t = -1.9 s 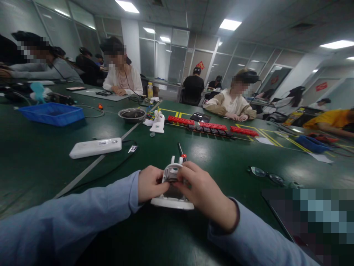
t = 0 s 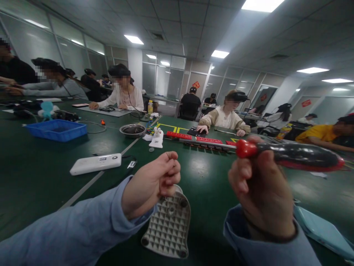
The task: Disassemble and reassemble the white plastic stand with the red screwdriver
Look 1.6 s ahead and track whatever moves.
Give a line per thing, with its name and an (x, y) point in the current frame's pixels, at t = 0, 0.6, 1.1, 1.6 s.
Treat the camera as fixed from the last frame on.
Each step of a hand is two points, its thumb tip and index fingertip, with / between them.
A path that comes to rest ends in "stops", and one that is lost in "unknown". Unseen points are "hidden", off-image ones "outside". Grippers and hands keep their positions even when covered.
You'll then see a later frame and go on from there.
red and black screwdriver: (271, 153) (321, 190) (317, 184) (309, 184)
small screw: hidden (187, 193) (188, 196) (183, 183)
left hand: (177, 161)/(178, 157) (189, 198)/(185, 162) (186, 198)/(184, 163) (181, 185)/(186, 159)
right hand: (264, 150)/(251, 139) outside/(312, 176) (346, 171)/(300, 173) (315, 174)/(287, 171)

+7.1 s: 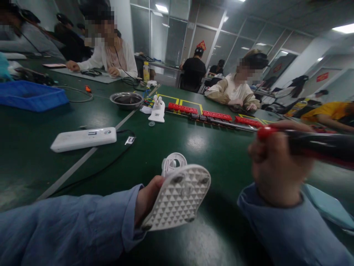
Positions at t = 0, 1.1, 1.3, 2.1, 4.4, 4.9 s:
white plastic clip stand base: (177, 196) (182, 207) (181, 204) (180, 202) (201, 127) (171, 210)
red and black screwdriver: (293, 142) (198, 161) (192, 162) stops
white forked hinge piece: hidden (199, 175) (208, 176) (228, 176) stops
left hand: (172, 183)/(192, 189) (173, 202)/(190, 183) (170, 198)/(190, 176) (175, 197)/(183, 167) unknown
right hand: (244, 135)/(252, 127) (206, 138)/(200, 169) (215, 148)/(214, 158) (265, 176)/(261, 172) (224, 114)/(219, 110) (172, 180)/(170, 174)

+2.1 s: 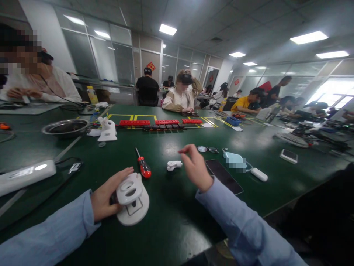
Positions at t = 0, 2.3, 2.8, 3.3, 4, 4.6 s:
white plastic clip stand base: (132, 200) (132, 135) (118, 208) (121, 203) (124, 199) (126, 204)
white forked hinge piece: (174, 166) (174, 166) (174, 166) (171, 169) (157, 146) (116, 167)
right hand: (182, 155)/(182, 153) (145, 122)/(144, 120) (115, 183)/(116, 180) (163, 164)/(168, 156) (159, 138)/(151, 152) (107, 171)/(114, 160)

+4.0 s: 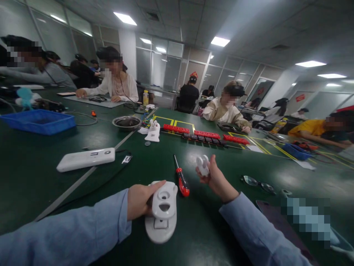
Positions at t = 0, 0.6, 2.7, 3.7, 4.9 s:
white plastic clip stand base: (162, 212) (162, 217) hidden (162, 211) (164, 193)
white forked hinge piece: (203, 165) (168, 180) hidden (166, 191) (171, 165)
left hand: (161, 209)/(165, 180) (157, 209)/(164, 187) unknown
right hand: (208, 157)/(194, 168) (161, 183)/(165, 170) (143, 243)/(135, 214) (185, 184)/(186, 192) (172, 179)/(167, 174)

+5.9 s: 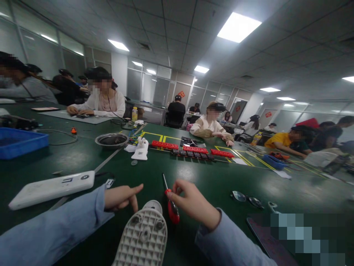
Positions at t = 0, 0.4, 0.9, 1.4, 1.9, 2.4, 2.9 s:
red and black screwdriver: (171, 205) (171, 204) (200, 172) (236, 178) (282, 223) (271, 219) (236, 196)
right hand: (167, 198)/(171, 197) (169, 202)/(173, 197) (203, 168)/(194, 155) (224, 175)/(214, 163) (273, 211)/(242, 200) (251, 207)/(229, 199) (228, 185)/(212, 184)

